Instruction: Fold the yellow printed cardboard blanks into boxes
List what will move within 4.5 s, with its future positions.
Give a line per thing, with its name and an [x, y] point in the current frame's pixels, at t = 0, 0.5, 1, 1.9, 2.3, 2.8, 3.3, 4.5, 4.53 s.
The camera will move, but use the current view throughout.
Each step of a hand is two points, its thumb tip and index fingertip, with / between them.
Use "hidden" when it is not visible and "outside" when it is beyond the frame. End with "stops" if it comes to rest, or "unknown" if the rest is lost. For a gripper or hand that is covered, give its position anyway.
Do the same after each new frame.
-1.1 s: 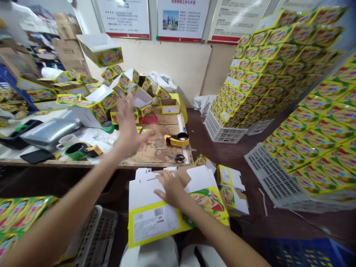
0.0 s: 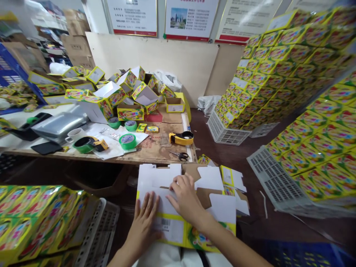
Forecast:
yellow printed cardboard box: [186, 211] [173, 243] [178, 201] [181, 186] [182, 190] [183, 187] [119, 45] [111, 71] [111, 71]
yellow printed cardboard box: [181, 174] [181, 174] [181, 174] [181, 174] [181, 174] [181, 174] [185, 199] [182, 210] [178, 211]
left hand: [161, 227]/[157, 199] [152, 203]/[164, 190] unknown
right hand: [168, 195]/[170, 193] [168, 228]/[172, 239] [187, 196]/[174, 205] [198, 199]/[198, 182] [194, 161]/[189, 166] [191, 171]/[199, 154] [174, 176]/[175, 165] [196, 185]/[189, 192] [199, 188]/[191, 194]

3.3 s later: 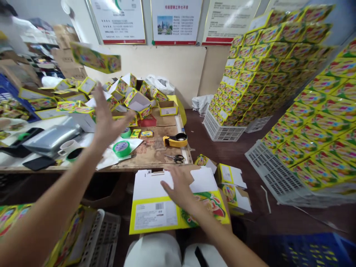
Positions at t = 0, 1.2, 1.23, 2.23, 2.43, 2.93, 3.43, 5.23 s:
yellow printed cardboard box: [96, 58] [92, 81] stops
yellow printed cardboard box: [178, 202] [165, 214] [165, 215] [176, 195] [176, 198] [174, 201] [164, 179] hidden
yellow printed cardboard box: hidden [152, 173] [152, 173] [152, 173] [152, 173] [152, 173] [152, 173] [164, 182]
right hand: [165, 179]/[167, 168] [176, 188]/[172, 195] [178, 190]/[173, 197] [188, 210]/[183, 198] [203, 169]/[192, 168] [183, 180]/[184, 175] [203, 168]/[199, 156] [170, 181]/[171, 185]

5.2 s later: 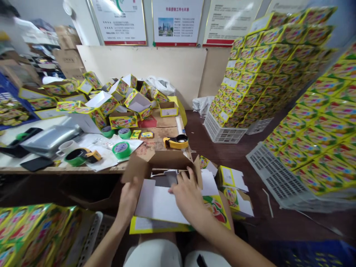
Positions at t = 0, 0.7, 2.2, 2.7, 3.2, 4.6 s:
yellow printed cardboard box: [162, 187] [170, 192] [72, 98] stops
yellow printed cardboard box: [211, 208] [211, 208] [180, 202] [180, 215] [163, 205] [172, 209]
left hand: [139, 179]/[139, 173] [173, 204]/[177, 184] [160, 218]/[148, 187] [151, 209]/[129, 185] [144, 179]/[133, 193] [149, 204]/[153, 194]
right hand: [168, 186]/[170, 191] [194, 158]/[185, 155] [160, 185]/[161, 178] [159, 190]/[163, 192] [168, 201]/[172, 216] [172, 193]/[181, 190]

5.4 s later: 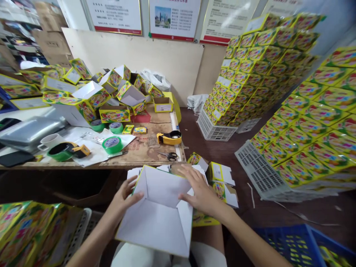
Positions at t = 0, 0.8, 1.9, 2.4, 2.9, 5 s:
yellow printed cardboard box: [159, 209] [53, 77] stops
yellow printed cardboard box: [204, 218] [172, 197] [170, 204] [170, 210] [153, 206] hidden
left hand: [145, 192]/[140, 178] [148, 216]/[144, 189] [148, 215]/[145, 192] [155, 217]/[146, 197] [141, 196]/[143, 191] unknown
right hand: [176, 196]/[177, 170] [154, 182]/[153, 173] [160, 187]/[158, 176] [159, 188]/[160, 186] [162, 195]/[155, 203] [168, 168]/[168, 166]

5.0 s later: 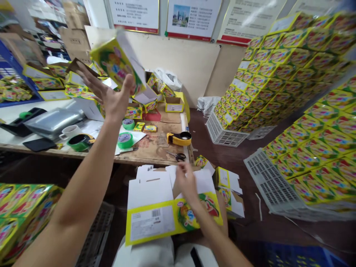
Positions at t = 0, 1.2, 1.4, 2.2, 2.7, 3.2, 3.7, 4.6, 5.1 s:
yellow printed cardboard box: [172, 205] [144, 238] [156, 218] [173, 198] [168, 200] [179, 201] [100, 32] [94, 83] [94, 83]
yellow printed cardboard box: hidden [213, 201] [213, 201] [213, 201] [213, 201] [213, 201] [181, 202] [181, 207] [172, 187]
right hand: [180, 169]/[179, 167] [142, 220]/[147, 230] [152, 219]/[157, 229] [189, 217]/[204, 189] [177, 184]/[180, 175] [197, 178]/[206, 162] [171, 173]/[171, 166] [163, 188]/[166, 195] [176, 185]/[175, 193]

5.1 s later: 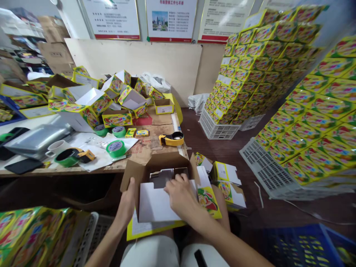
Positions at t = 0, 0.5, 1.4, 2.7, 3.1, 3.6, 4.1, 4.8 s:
yellow printed cardboard box: [161, 189] [168, 193] [167, 199] [70, 71] stops
yellow printed cardboard box: [206, 200] [206, 200] [206, 200] [174, 201] [177, 210] [176, 233] [171, 203] [164, 195]
left hand: [139, 178]/[141, 175] [172, 202]/[170, 178] unknown
right hand: [169, 186]/[169, 194] [197, 203]/[191, 188] [183, 180]/[187, 168] [155, 187]/[154, 180] [154, 186]/[157, 183] [159, 212]/[158, 201] [162, 195]/[161, 200] [165, 192]/[165, 194]

